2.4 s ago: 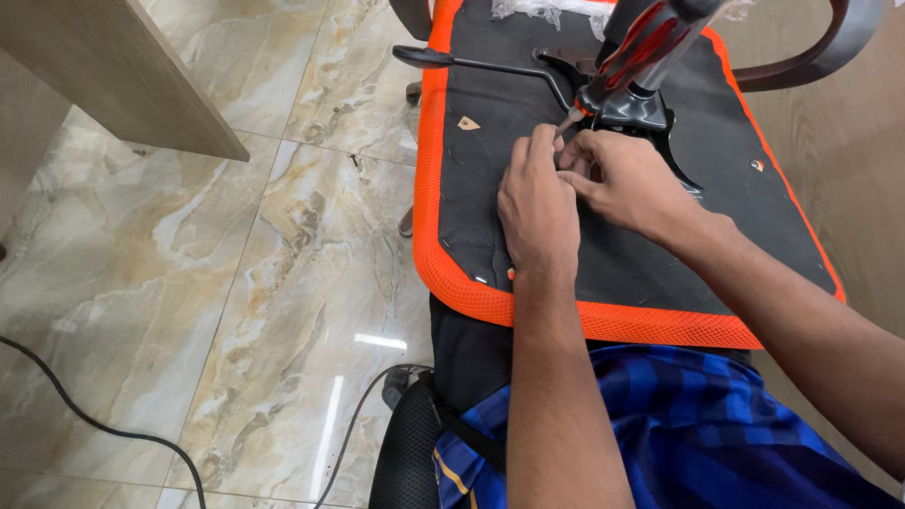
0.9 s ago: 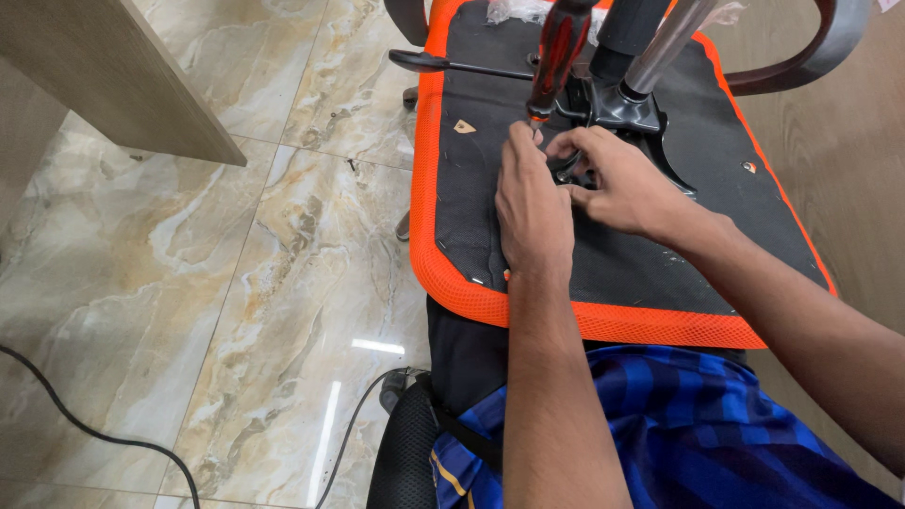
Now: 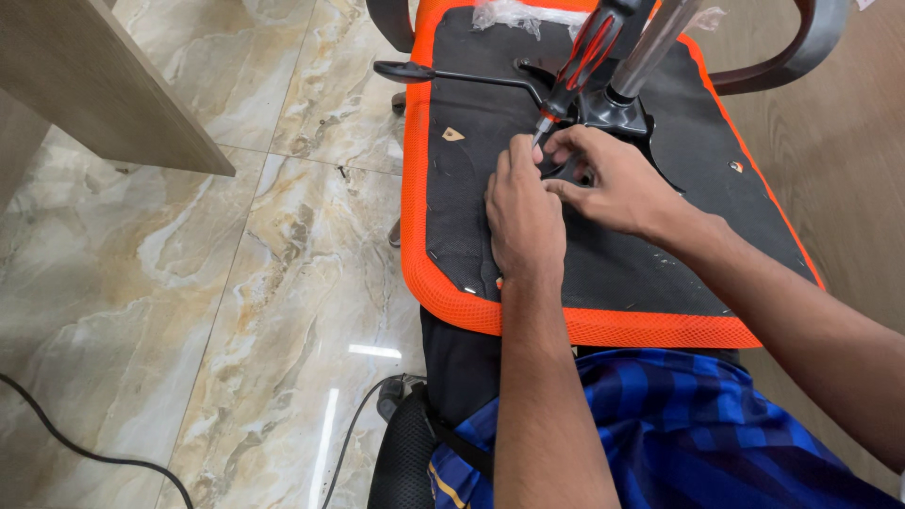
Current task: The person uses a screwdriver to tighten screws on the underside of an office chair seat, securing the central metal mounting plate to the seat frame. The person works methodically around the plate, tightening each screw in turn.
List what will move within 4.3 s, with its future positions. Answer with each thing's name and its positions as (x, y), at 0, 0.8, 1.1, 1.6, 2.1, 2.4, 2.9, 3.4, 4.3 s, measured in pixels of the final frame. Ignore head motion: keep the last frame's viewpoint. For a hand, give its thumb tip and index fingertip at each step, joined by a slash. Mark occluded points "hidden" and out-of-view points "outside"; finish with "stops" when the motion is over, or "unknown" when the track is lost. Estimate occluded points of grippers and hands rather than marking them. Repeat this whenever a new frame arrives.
right hand: (551, 189)/(552, 162) (553, 191)/(545, 168) (556, 190)/(548, 178) (559, 190)/(544, 177) (556, 189)/(544, 178) (549, 194)/(543, 164) (569, 193)/(544, 179) (554, 183)/(547, 177) (558, 188)/(547, 177)

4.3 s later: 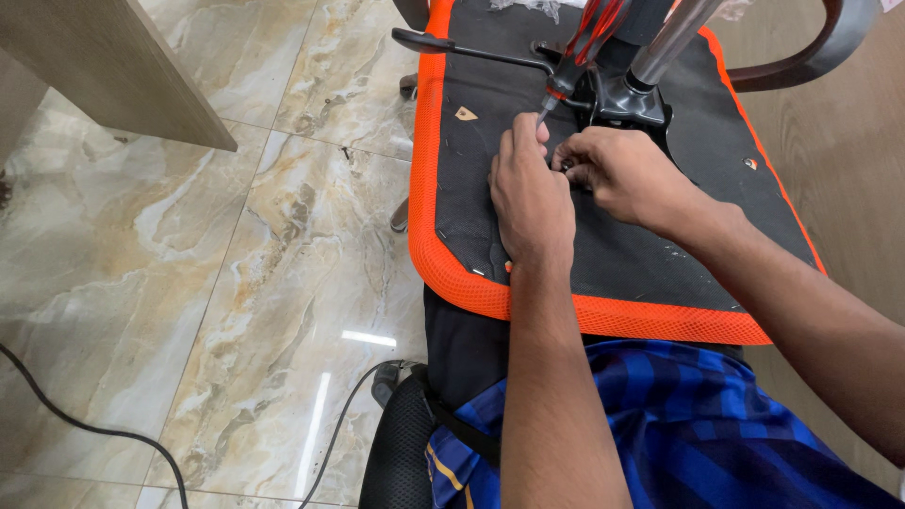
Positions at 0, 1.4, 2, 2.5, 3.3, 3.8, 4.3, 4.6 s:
red and black screwdriver: (564, 76) (490, 81) (427, 93) (485, 85) (512, 90) (508, 87) (499, 87) (495, 86)
small metal screw: hidden (507, 187) (506, 209) hidden hidden hidden hidden hidden
left hand: (545, 170)/(542, 132) (470, 152)/(475, 125) (436, 159)/(437, 128) (480, 156)/(481, 129) (499, 158)/(501, 134) stops
right hand: (571, 174)/(560, 162) (520, 186)/(514, 170) (519, 200)/(513, 182) (526, 229)/(519, 217) (524, 240)/(525, 220) (525, 244)/(517, 222) (519, 235)/(525, 231) (517, 249)/(514, 233)

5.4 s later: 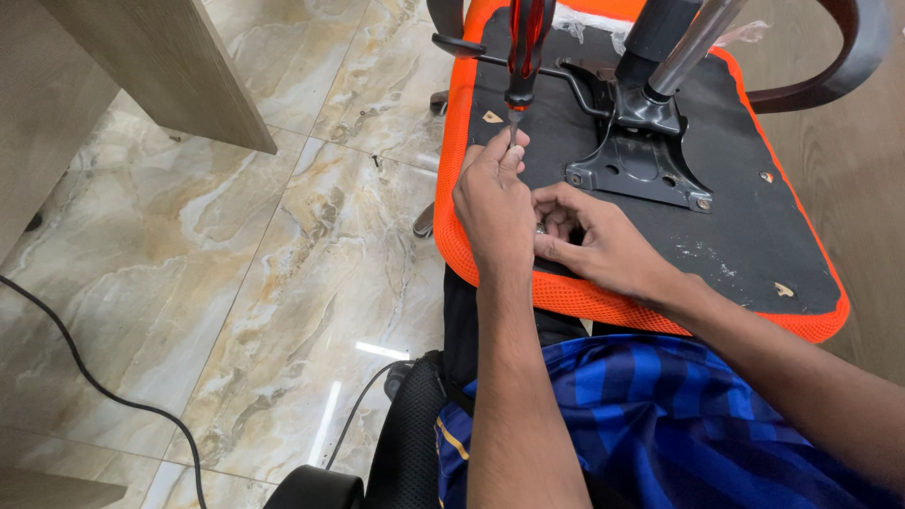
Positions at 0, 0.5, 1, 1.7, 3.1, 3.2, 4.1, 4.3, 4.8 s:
red and black screwdriver: (520, 89) (520, 91) (516, 92) (515, 93) (518, 94) (521, 96) (654, 68) (611, 83) (604, 113)
left hand: (514, 154)/(522, 137) (514, 155)/(521, 136) (513, 155)/(519, 137) (515, 153)/(520, 138) (514, 156)/(521, 142) (517, 156)/(521, 143) (596, 124)/(599, 97) (573, 158)/(570, 139) (522, 185)/(534, 172)
right hand: (534, 242)/(532, 219) (538, 246)/(531, 221) (542, 242)/(531, 232) (532, 239)/(532, 226) (540, 243)/(531, 232) (533, 244)/(534, 234) (607, 104)/(583, 103) (593, 122)/(580, 130) (577, 151)/(568, 155)

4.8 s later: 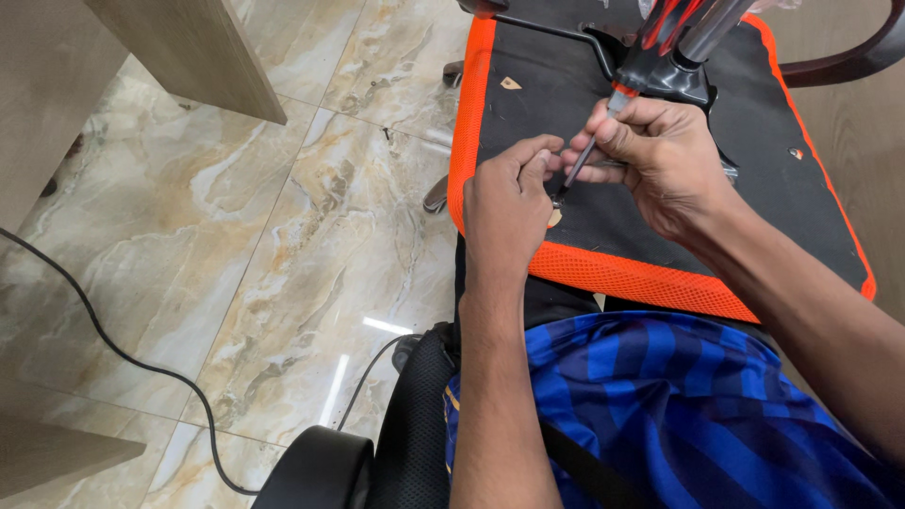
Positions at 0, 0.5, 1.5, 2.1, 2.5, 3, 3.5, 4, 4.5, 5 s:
red and black screwdriver: (632, 78) (630, 77) (631, 75) (635, 90) (632, 88) (636, 84) (621, 105) (623, 124) (629, 104) (639, 100)
left hand: (543, 154)/(555, 142) (533, 158)/(551, 138) (634, 98)/(620, 69) (600, 147)/(612, 140) (587, 164)/(601, 155) (585, 170)/(588, 148) (583, 179)/(589, 154) (574, 185)/(588, 167) (569, 185)/(585, 156) (570, 188)/(575, 160)
right hand: (602, 119)/(592, 123) (596, 123)/(586, 131) (676, 70)/(652, 18) (670, 81)/(645, 27) (621, 96)/(638, 38) (610, 109)/(637, 52) (603, 147)/(596, 101) (612, 151)/(601, 113) (622, 138)/(613, 83) (603, 132)/(611, 92)

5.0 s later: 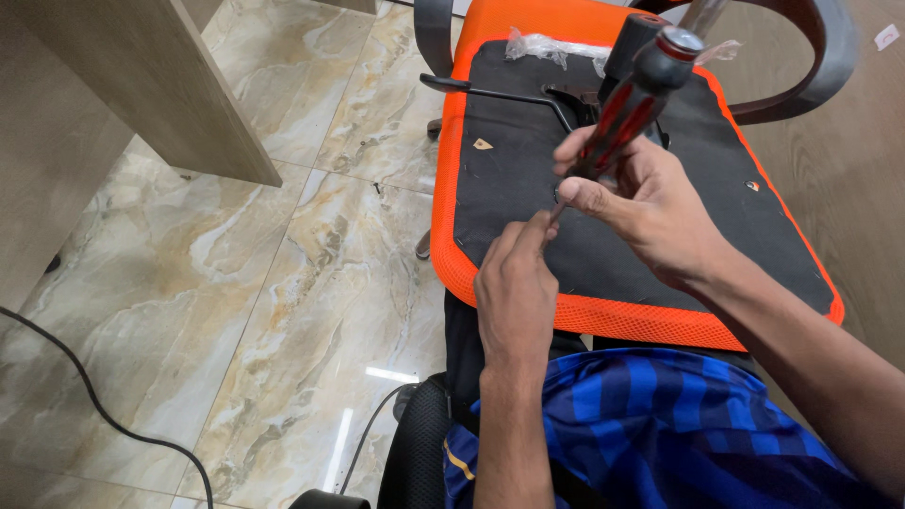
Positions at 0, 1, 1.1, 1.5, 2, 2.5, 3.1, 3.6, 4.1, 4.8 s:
red and black screwdriver: (591, 160) (585, 160) (587, 161) (579, 161) (569, 166) (570, 163) (585, 163) (566, 160) (574, 152) (584, 161)
right hand: (560, 191)/(564, 155) (562, 195)/(570, 154) (557, 192)/(568, 154) (563, 191)/(563, 150) (562, 190)/(559, 142) (568, 191)/(551, 139) (571, 188)/(552, 144) (565, 186)/(551, 147) (568, 185)/(554, 140) (565, 190)/(557, 148)

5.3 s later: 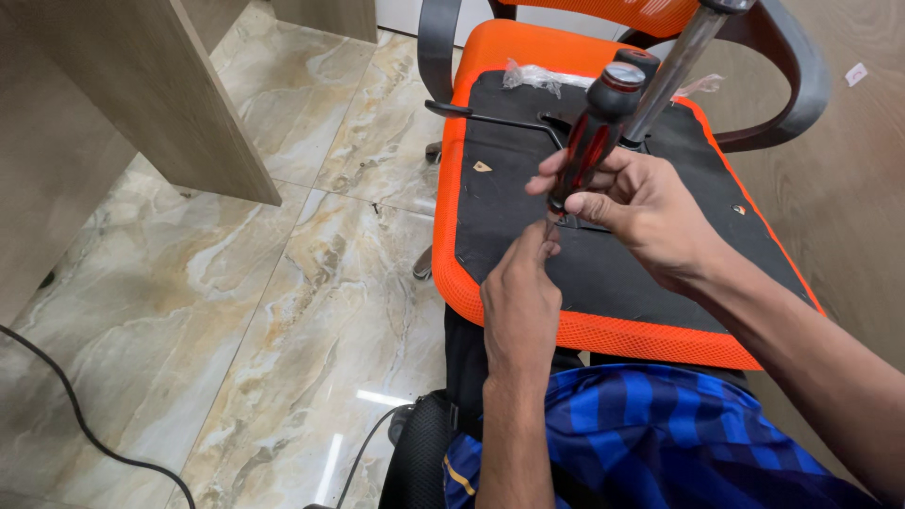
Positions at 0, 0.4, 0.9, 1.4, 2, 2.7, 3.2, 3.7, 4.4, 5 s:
red and black screwdriver: (568, 185) (579, 183) (571, 175) (582, 176) (595, 178) (574, 182) (585, 179) (576, 175) (579, 179) (571, 180)
left hand: (541, 246)/(549, 220) (548, 247)/(551, 221) (547, 246)/(547, 229) (558, 248)/(550, 227) (581, 239)/(557, 206) (585, 219)/(555, 180) (591, 207)/(572, 174) (580, 211)/(567, 175) (587, 213)/(562, 175) (577, 220)/(552, 176)
right hand: (568, 201)/(553, 166) (555, 204)/(561, 166) (554, 207)/(562, 155) (559, 205)/(578, 156) (572, 192)/(594, 155) (576, 185)/(585, 131) (588, 186)/(572, 141) (589, 183)/(576, 140) (575, 184)/(579, 147) (566, 185)/(580, 137)

